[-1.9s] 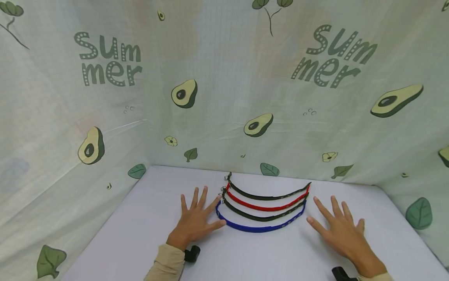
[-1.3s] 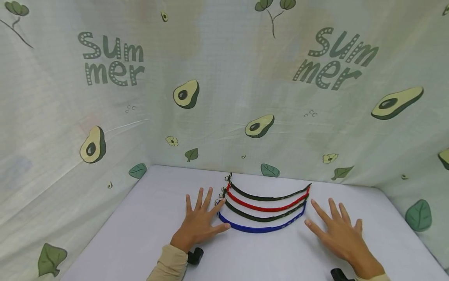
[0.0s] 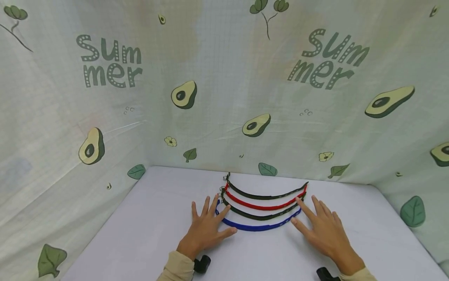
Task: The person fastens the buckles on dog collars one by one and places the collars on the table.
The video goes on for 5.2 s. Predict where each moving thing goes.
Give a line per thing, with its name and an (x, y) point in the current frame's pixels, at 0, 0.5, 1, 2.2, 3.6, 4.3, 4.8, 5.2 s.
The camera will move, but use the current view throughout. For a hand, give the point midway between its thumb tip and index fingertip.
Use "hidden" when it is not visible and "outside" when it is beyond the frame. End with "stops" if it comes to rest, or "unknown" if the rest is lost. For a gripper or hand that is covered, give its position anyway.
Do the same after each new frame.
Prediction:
blue dog collar: (257, 228) (257, 228) (257, 228) (258, 227) (261, 231) (258, 236) (259, 240) (259, 242)
left hand: (234, 220) (231, 218) (228, 214) (223, 210) (224, 205) (219, 201) (225, 201) (228, 198)
right hand: (298, 213) (299, 213) (306, 211) (302, 209) (308, 210) (299, 204) (298, 203) (292, 201)

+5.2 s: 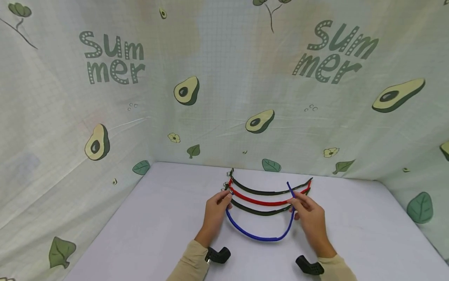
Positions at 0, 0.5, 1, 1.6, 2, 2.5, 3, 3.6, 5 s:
left hand: (231, 195) (237, 194) (244, 198) (246, 197) (249, 198) (252, 200) (255, 204) (259, 206) (254, 201)
right hand: (296, 197) (286, 199) (276, 205) (270, 206) (268, 207) (267, 207) (266, 210) (265, 208) (262, 213)

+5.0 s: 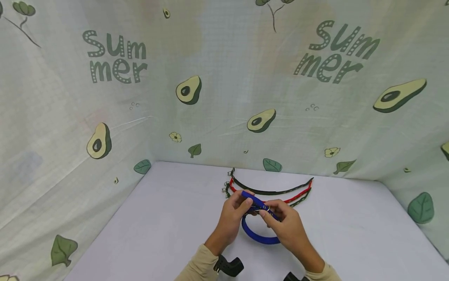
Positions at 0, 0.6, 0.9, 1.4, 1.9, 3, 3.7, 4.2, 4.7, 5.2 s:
left hand: (255, 200) (249, 194) (248, 193) (266, 210) (265, 208) (267, 211) (266, 210) (264, 208) stops
right hand: (263, 212) (266, 212) (266, 212) (268, 212) (272, 207) (276, 203) (288, 195) (282, 199) stops

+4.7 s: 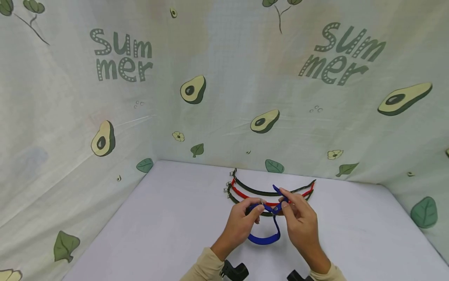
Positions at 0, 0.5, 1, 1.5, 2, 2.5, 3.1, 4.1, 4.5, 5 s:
left hand: (267, 208) (265, 206) (263, 206) (263, 207) (264, 206) (265, 205) (262, 202) (253, 197) (253, 196) (266, 209)
right hand: (285, 198) (282, 199) (279, 204) (273, 209) (272, 207) (271, 204) (272, 209) stops

